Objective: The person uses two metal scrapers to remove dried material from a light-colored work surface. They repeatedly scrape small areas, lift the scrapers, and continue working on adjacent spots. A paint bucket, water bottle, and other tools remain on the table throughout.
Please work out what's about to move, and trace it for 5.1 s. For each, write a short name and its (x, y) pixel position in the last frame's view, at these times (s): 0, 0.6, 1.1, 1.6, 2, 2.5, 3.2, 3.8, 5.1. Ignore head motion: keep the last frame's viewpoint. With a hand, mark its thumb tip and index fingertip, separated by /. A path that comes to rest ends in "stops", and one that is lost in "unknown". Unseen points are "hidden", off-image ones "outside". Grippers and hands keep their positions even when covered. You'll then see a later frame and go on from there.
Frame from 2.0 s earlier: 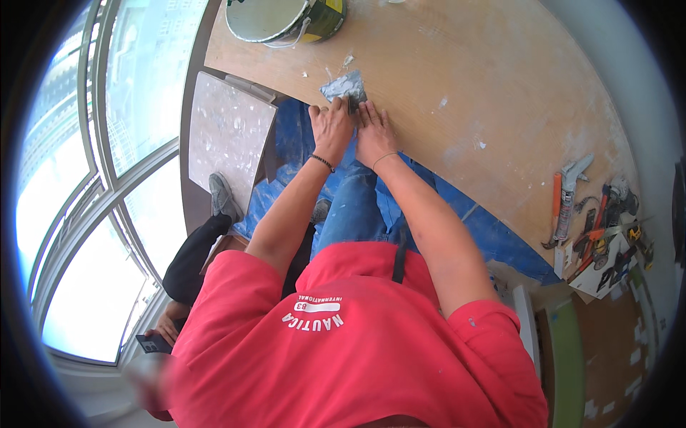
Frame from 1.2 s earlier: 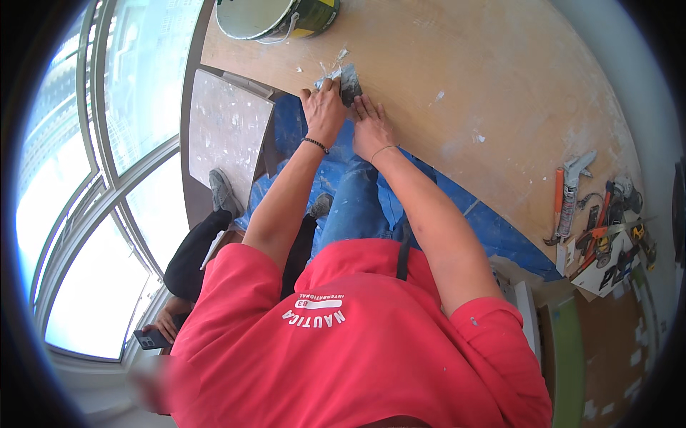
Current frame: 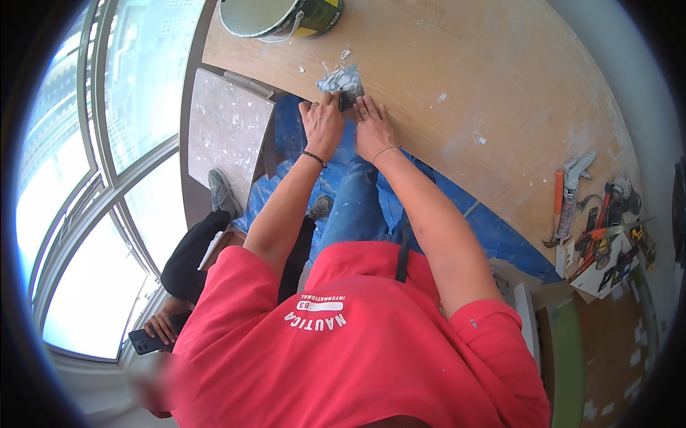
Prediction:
larger dark metal scraper: (336, 96) (332, 96) (331, 98) (324, 94) (317, 86) (341, 98) (342, 83) (338, 77) (333, 75)
left hand: (331, 108)/(335, 91) (328, 103)/(330, 86) (325, 105)/(326, 91) (321, 103)/(322, 87) (321, 99)/(320, 88) (336, 108)/(340, 91) (345, 107)/(344, 86) (340, 99)/(340, 82) (334, 95)/(334, 78)

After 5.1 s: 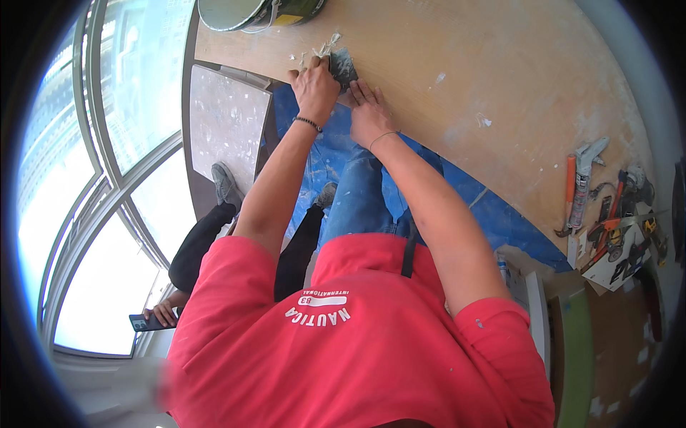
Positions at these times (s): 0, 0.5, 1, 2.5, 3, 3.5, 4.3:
larger dark metal scraper: (326, 61) (324, 75) (343, 84) (346, 80) (347, 75) (338, 82) (323, 71)
left hand: (329, 81)/(328, 64) (320, 85)/(321, 67) (337, 94)/(337, 77) (343, 91)/(346, 71) (343, 87)/(346, 69) (334, 96)/(335, 81) (323, 89)/(326, 71)

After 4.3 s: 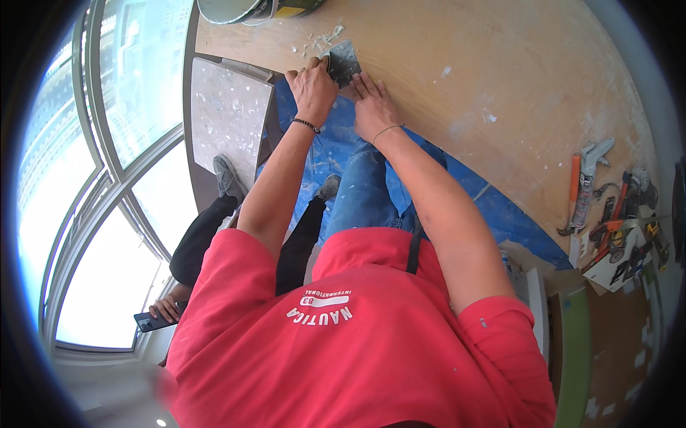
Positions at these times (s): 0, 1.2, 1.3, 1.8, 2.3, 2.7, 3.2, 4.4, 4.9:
small plaster-speckled metal scraper: (342, 63) (339, 65) (338, 65) (337, 63) (338, 62) (340, 65) (352, 80) (311, 64) (397, 93)
larger dark metal scraper: (326, 63) (320, 74) (313, 65) (338, 83) (340, 78) (318, 67) (365, 17) (240, 72) (320, 49)
left hand: (325, 81)/(328, 63) (315, 76)/(314, 64) (316, 78)/(314, 65) (328, 92)/(330, 77) (335, 93)/(336, 76) (313, 78)/(316, 63) (347, 28)/(371, 17) (237, 86)/(239, 69) (319, 62)/(329, 42)
right hand: (357, 107)/(354, 83) (358, 109)/(352, 84) (358, 109)/(353, 84) (357, 108)/(353, 83) (359, 106)/(353, 84) (363, 108)/(354, 83) (362, 111)/(358, 92) (322, 65)/(329, 69) (402, 100)/(409, 96)

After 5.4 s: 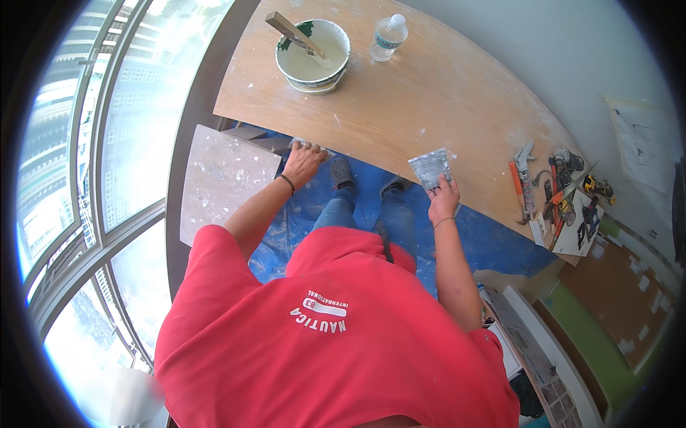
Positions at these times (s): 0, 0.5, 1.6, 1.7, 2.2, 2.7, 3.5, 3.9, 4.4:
small plaster-speckled metal scraper: (431, 170) (428, 155) (521, 173) (497, 178) (502, 160) (496, 171) (487, 162) (412, 163) (367, 140)
larger dark metal scraper: (310, 148) (320, 136) (434, 108) (449, 111) (459, 130) (424, 146) (374, 133) (384, 131) (372, 126)
left hand: (321, 154)/(330, 146) (306, 126)/(319, 128) (439, 91)/(460, 94) (460, 107)/(481, 109) (473, 130)/(492, 115) (439, 128)/(460, 123) (393, 140)/(378, 121) (415, 174)/(404, 153) (371, 154)/(370, 138)
right hand: (441, 174)/(442, 169) (436, 158)/(440, 150) (504, 200)/(515, 190) (484, 203)/(491, 195) (492, 176)/(505, 155) (495, 176)/(507, 157) (494, 155)/(486, 148) (419, 167)/(406, 163) (383, 161)/(377, 137)

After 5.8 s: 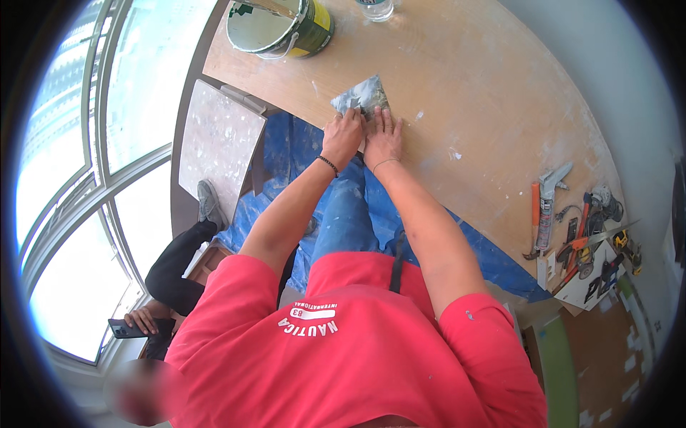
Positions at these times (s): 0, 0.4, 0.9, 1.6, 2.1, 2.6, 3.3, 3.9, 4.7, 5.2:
small plaster-speckled metal scraper: (355, 111) (354, 92) (354, 98) (358, 100) (356, 102) (358, 91) (358, 110) (361, 95) (365, 84) (365, 94)
left hand: (355, 121)/(355, 110) (359, 115)/(356, 102) (358, 112)/(355, 98) (361, 119)/(362, 103) (357, 115)/(358, 101) (358, 108)/(359, 96) (360, 119)/(361, 106) (363, 110)/(365, 96) (366, 110)/(366, 99) (370, 107)/(370, 91)

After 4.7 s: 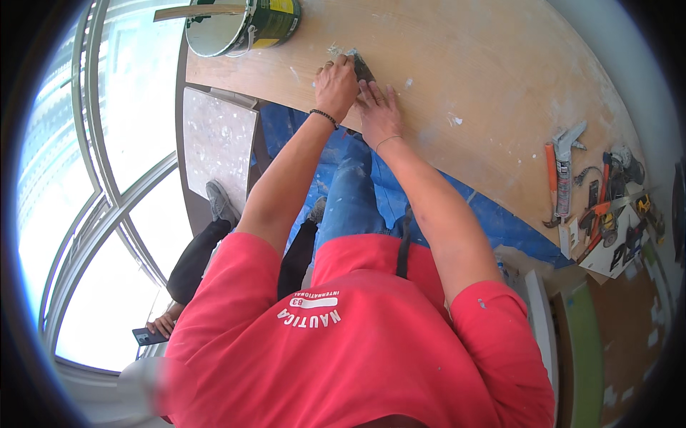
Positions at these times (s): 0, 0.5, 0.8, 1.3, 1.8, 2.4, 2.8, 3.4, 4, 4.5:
small plaster-speckled metal scraper: (346, 59) (349, 70) (348, 64) (335, 58) (347, 100) (333, 86) (330, 88) (328, 78) (320, 83) (319, 91)
larger dark metal scraper: (357, 67) (352, 67) (352, 68) (353, 70) (348, 75) (350, 73) (350, 74) (351, 74) (347, 76) (344, 76)
left hand: (352, 85)/(350, 74) (357, 82)/(353, 66) (354, 74)/(352, 60) (337, 71)/(338, 55) (349, 110)/(352, 93) (340, 98)/(334, 86) (336, 100)/(334, 86) (337, 95)/(331, 80) (325, 101)/(323, 87) (323, 100)/(320, 87)

